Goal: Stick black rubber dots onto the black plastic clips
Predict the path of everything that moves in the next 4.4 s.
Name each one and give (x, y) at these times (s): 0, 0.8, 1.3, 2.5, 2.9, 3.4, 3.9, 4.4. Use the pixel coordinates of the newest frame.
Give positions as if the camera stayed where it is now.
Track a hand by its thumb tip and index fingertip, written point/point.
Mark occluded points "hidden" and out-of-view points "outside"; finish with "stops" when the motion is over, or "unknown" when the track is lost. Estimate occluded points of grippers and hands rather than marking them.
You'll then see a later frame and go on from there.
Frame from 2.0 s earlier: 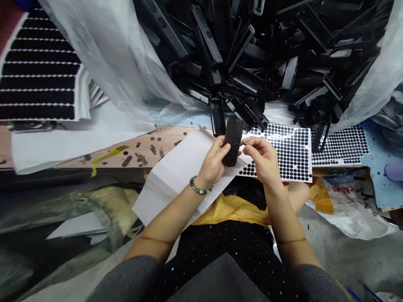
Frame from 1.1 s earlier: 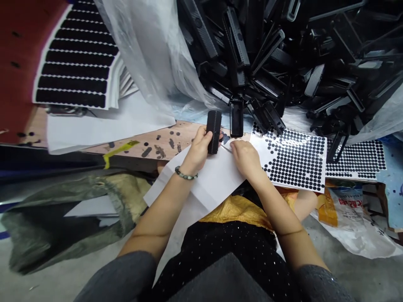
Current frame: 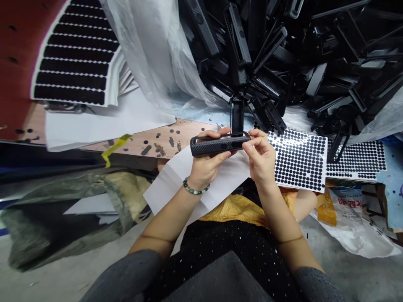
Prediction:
black plastic clip: (220, 144) (250, 167) hidden hidden hidden hidden hidden hidden
black plastic clip: (237, 117) (237, 117) hidden (240, 136) (232, 137) (209, 129) (209, 136) (217, 139)
left hand: (232, 153)/(217, 138) (241, 139)/(239, 130) unknown
right hand: (240, 139)/(242, 147) (265, 155)/(260, 146) (264, 137)/(262, 136) (243, 139)/(245, 145) (231, 139)/(242, 135) (227, 136)/(226, 134) (234, 134)/(236, 141) (237, 137)/(241, 145)

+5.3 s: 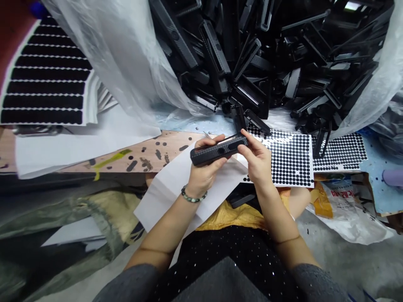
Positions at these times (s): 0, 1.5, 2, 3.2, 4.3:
black plastic clip: (240, 118) (228, 138) (196, 133) (200, 149) (218, 153)
left hand: (227, 160)/(215, 144) (228, 144)/(228, 139) (197, 140)/(200, 136) (214, 156)/(197, 142) (231, 162)/(216, 146)
right hand: (237, 143)/(237, 129) (230, 141)/(233, 146) (213, 148)/(218, 140) (224, 142)/(230, 150) (238, 147)/(238, 131)

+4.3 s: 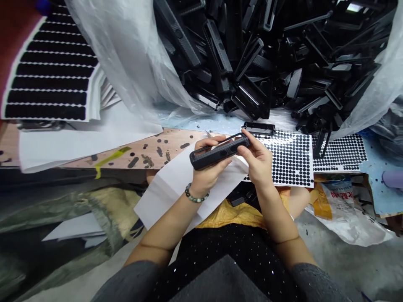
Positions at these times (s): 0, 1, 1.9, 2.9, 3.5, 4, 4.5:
black plastic clip: (259, 128) (232, 136) (199, 131) (206, 146) (215, 145) (228, 149) hidden
left hand: (232, 160)/(218, 144) (232, 137)/(230, 134) (201, 138)/(200, 132) (203, 147)/(208, 141) (220, 155)/(218, 144) (230, 160)/(229, 151) (247, 116)/(249, 116)
right hand: (239, 145)/(240, 129) (251, 138)/(255, 137) (214, 147)/(217, 142) (217, 135)/(225, 141) (225, 140)/(228, 141) (233, 141)/(232, 132) (260, 141)/(255, 142)

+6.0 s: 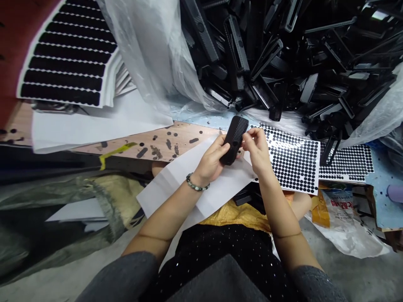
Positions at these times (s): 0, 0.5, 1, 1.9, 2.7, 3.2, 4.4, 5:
black plastic clip: (234, 140) (206, 136) (202, 136) (212, 143) hidden hidden hidden hidden
white-backed sheet of black adhesive strips: (191, 180) (191, 180) (191, 180) (191, 180) (195, 183) (117, 237) (205, 177) (210, 163)
left hand: (231, 141)/(233, 138) (207, 136)/(205, 136) (208, 144)/(198, 123) (227, 152)/(208, 136) (232, 192)/(238, 172) (94, 220)/(128, 201) (248, 112)/(249, 112) (249, 148)/(249, 148)
right hand: (242, 133)/(247, 135) (222, 137)/(221, 133) (231, 133)/(233, 140) (234, 139)/(236, 144) (266, 197)/(259, 185) (167, 190)/(158, 158) (251, 152)/(259, 145) (261, 158)/(261, 160)

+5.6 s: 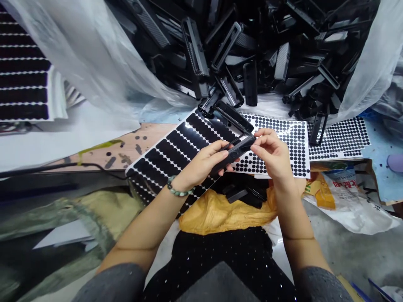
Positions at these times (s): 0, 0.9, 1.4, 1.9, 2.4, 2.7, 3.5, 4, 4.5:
black plastic clip: (233, 154) (233, 151) (236, 154) (223, 152) (231, 149) (231, 147) hidden hidden hidden
left hand: (232, 152)/(233, 149) (234, 151)/(234, 149) (231, 159)/(232, 153) (219, 153)/(219, 151) (228, 156)/(229, 149) (229, 159)/(230, 148) (229, 128)/(237, 121) (221, 120)/(216, 109) (218, 136)/(216, 130)
right hand: (246, 144)/(250, 148) (246, 140)/(246, 142) (244, 145)/(243, 134) (245, 159)/(245, 160) (235, 153)/(239, 156) (232, 153)/(235, 157) (248, 127)/(246, 125) (251, 144)/(249, 144) (253, 136)/(254, 137)

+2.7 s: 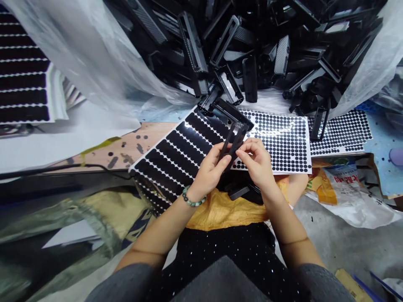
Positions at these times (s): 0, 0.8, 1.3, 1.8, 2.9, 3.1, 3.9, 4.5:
black plastic clip: hidden hidden hidden (217, 122) (220, 130) (221, 133) (228, 148) (229, 148)
left hand: (231, 155)/(231, 145) (230, 125)/(238, 118) (222, 117)/(216, 106) (219, 133)/(217, 128) (221, 136)/(224, 129) (222, 138)/(224, 134) (228, 148)/(232, 141) (228, 148)/(233, 141)
right hand: (233, 150)/(237, 154) (249, 123)/(246, 122) (252, 140)/(251, 141) (254, 132)/(256, 134) (225, 134)/(227, 139) (225, 135)/(231, 136) (240, 138)/(244, 143) (239, 141)/(242, 146)

